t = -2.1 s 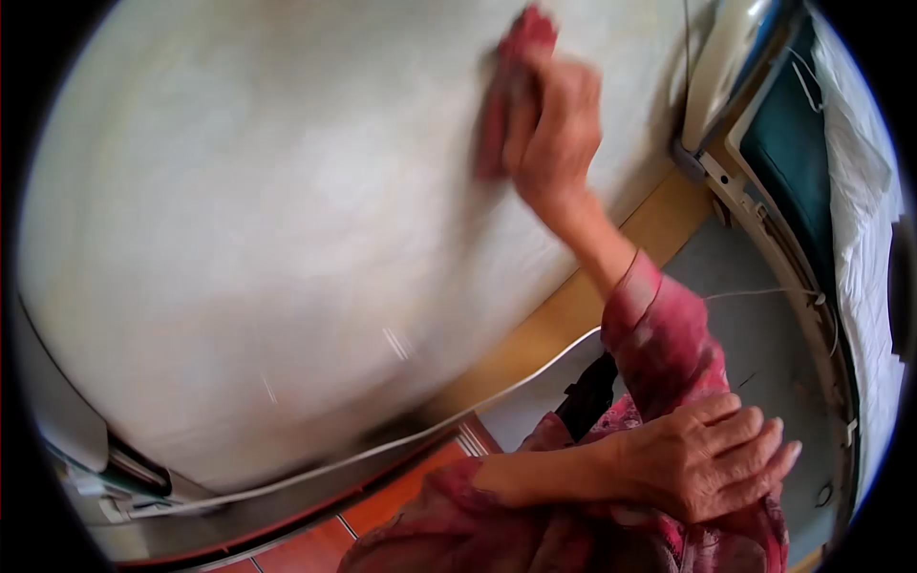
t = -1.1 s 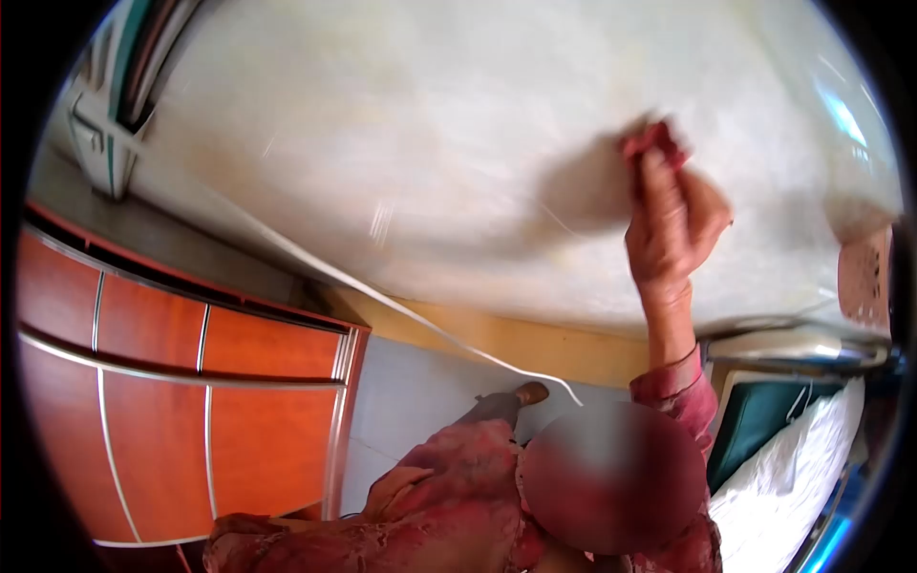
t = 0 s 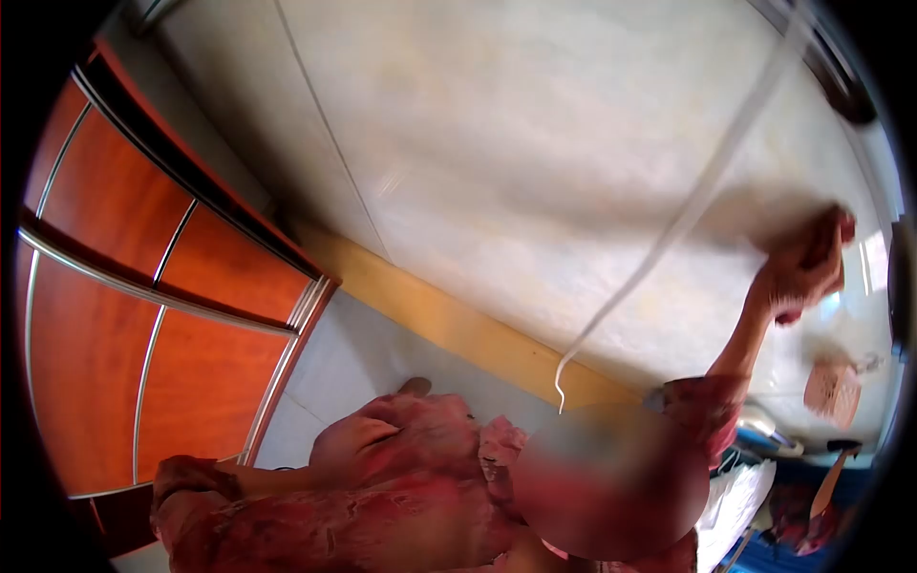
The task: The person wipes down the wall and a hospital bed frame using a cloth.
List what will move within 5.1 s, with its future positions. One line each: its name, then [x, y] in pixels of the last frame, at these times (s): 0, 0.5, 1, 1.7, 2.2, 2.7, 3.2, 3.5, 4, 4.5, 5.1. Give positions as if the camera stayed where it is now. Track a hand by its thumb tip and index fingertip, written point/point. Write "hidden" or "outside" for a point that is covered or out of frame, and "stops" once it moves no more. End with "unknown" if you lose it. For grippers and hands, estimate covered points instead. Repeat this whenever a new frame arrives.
red cleaning cloth: [820, 251] [620, 296] [471, 426] outside [446, 332] [516, 508] [647, 519] [685, 481] [851, 316] [701, 424] [860, 340]
left hand: [392, 452]/[400, 435] [324, 388]/[335, 374] [343, 383]/[353, 373] [321, 382]/[330, 374] [342, 385]/[352, 378] [503, 421]/[518, 420] [627, 538]/[663, 502] [694, 477]/[708, 442] [842, 325]/[855, 328] [702, 410]/[716, 409] [849, 349]/[858, 354]
right hand: [810, 217]/[833, 217] [608, 289]/[600, 277] [471, 422]/[477, 413] outside [438, 323]/[436, 327] [534, 508]/[544, 505] [660, 542]/[665, 508] [646, 523]/[653, 512] [653, 522]/[654, 516] [658, 518]/[656, 513] [671, 535]/[670, 529]

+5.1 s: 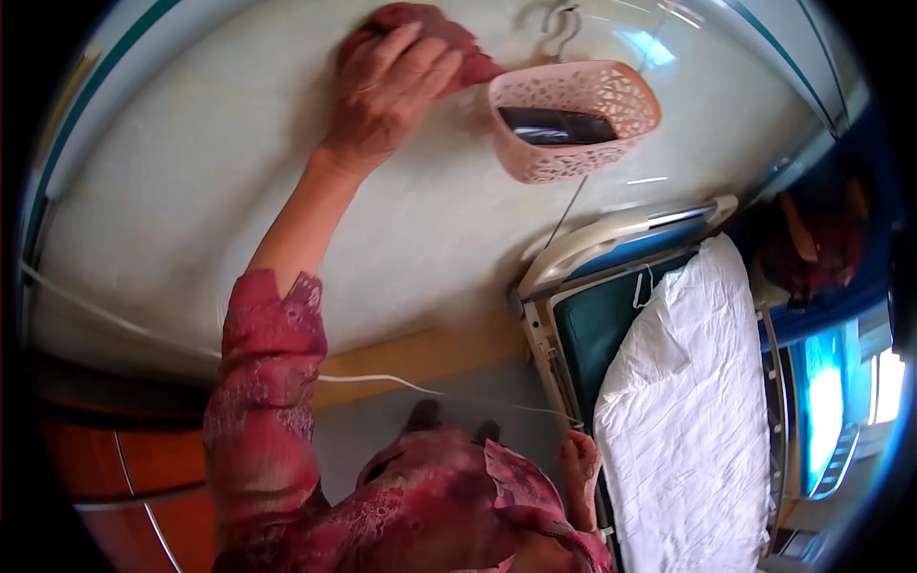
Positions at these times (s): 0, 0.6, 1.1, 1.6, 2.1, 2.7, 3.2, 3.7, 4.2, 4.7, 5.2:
red cleaning cloth: [418, 43] [432, 194] [374, 323] [480, 192] [590, 206] [702, 96] [560, 243] [587, 290] [587, 216] [536, 248] [487, 256]
left hand: [429, 72]/[450, 52] [438, 205]/[443, 198] [373, 319]/[384, 315] [495, 200]/[506, 189] [590, 217]/[597, 213] [708, 111]/[718, 108] [556, 242]/[560, 236] [575, 287]/[583, 281] [485, 393]/[488, 391] [489, 450]/[488, 448] [479, 466]/[479, 464]
right hand: [569, 439]/[567, 432] [551, 431]/[550, 425] [531, 440]/[530, 431] [555, 397]/[554, 389] [634, 369]/[629, 364] [638, 367]/[633, 359] [655, 383]/[651, 377] [592, 296]/[590, 277] [586, 222]/[587, 218] [536, 242]/[534, 240] [484, 264]/[477, 263]

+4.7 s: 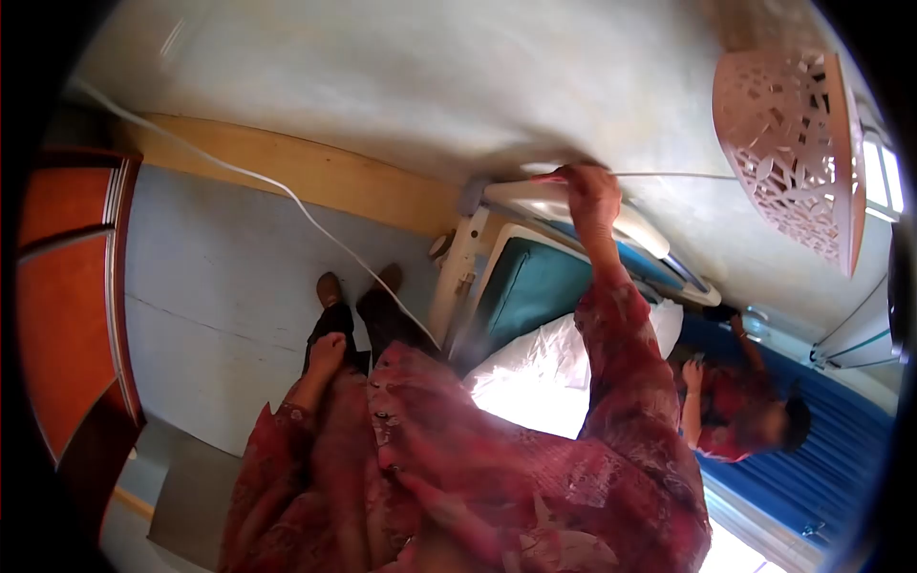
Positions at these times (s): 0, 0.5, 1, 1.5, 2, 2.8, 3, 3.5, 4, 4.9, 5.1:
red cleaning cloth: [565, 176] [507, 136] [521, 8] [356, 41] [411, 97] [477, 163] [394, 131] [302, 118] [399, 156] [487, 174] [517, 160]
left hand: [342, 336]/[342, 332] [323, 348]/[323, 343] [331, 347]/[333, 343] [317, 353]/[320, 349] [322, 359]/[324, 354] [369, 379]/[353, 367] [365, 375]/[350, 362] [370, 375]/[359, 365] [353, 377]/[350, 365] [341, 378]/[342, 361] [338, 376]/[335, 358]
right hand: [571, 171]/[572, 167] [495, 140]/[489, 134] [492, 32]/outside [370, 71]/[351, 57] [428, 120]/[420, 119] [469, 167]/[454, 156] [398, 143]/[398, 136] [309, 136]/[297, 120] [394, 164]/[397, 162] [473, 191]/[475, 192] [520, 190]/[519, 189]

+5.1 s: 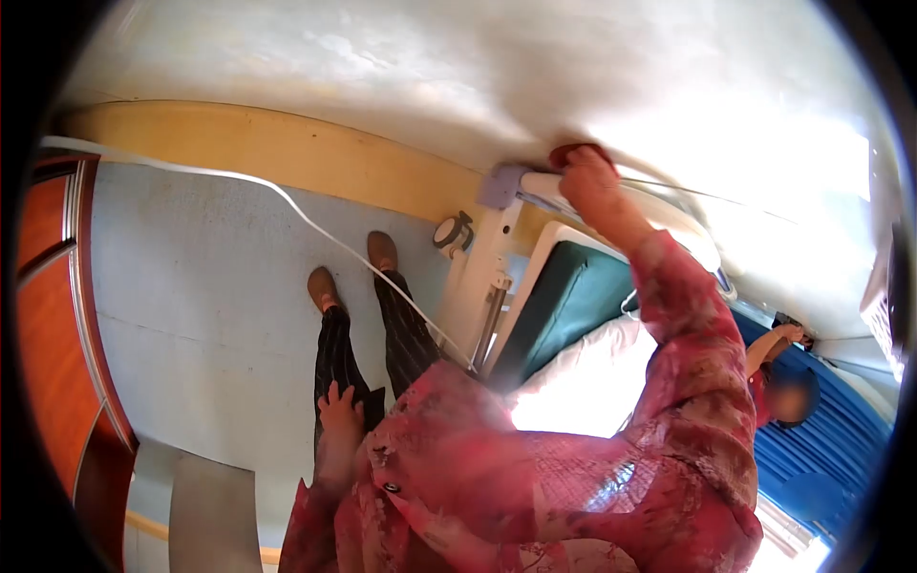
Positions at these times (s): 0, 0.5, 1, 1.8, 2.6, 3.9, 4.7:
red cleaning cloth: [580, 155] [637, 198] [549, 176] [690, 226] [633, 275] [676, 261] [650, 244]
left hand: [357, 404]/[351, 384] [342, 410]/[337, 395] [344, 404]/[339, 390] [361, 379]/[358, 366] [452, 362]/[441, 349] [690, 243]/[684, 237] [651, 219]/[644, 214]
right hand: [584, 191]/[581, 189] [630, 218]/[612, 192] [530, 195]/[530, 186] [675, 233]/[690, 214] [652, 277]/[650, 255] [727, 238]/[714, 238] [727, 236]/[715, 235]

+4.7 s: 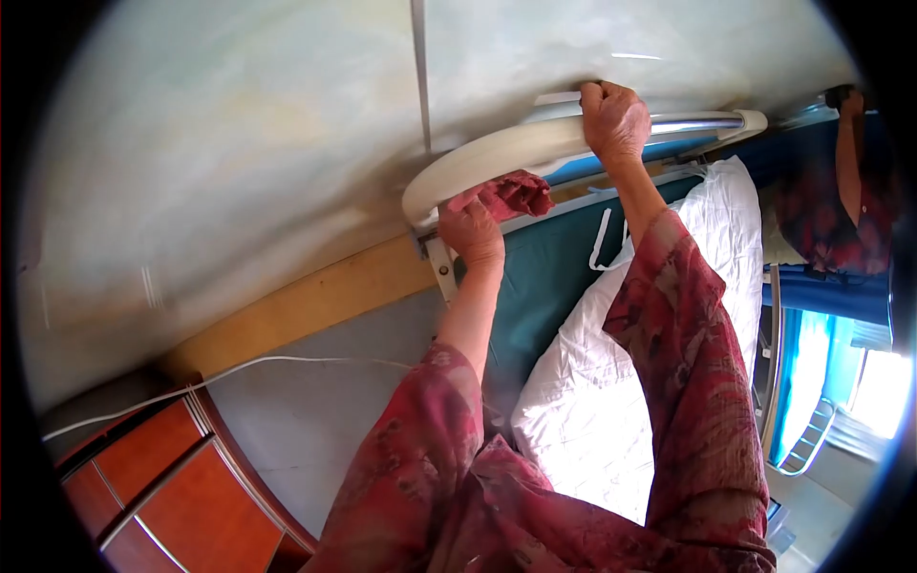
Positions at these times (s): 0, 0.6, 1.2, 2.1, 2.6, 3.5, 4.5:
red cleaning cloth: [504, 196] [476, 212] [283, 147] [426, 246] [383, 237] [433, 309] [466, 374]
left hand: [466, 181]/[468, 178] [442, 198]/[442, 194] [368, 97]/[358, 88] [402, 224]/[397, 216] [377, 253]/[367, 236] [446, 316]/[451, 303] [467, 367]/[469, 357]
right hand: [591, 83]/[590, 96] [590, 82]/[588, 94] [592, 81]/[588, 91] [592, 77]/[589, 86] [596, 80]/[595, 83] [613, 68]/[612, 66] [614, 65]/[609, 63]

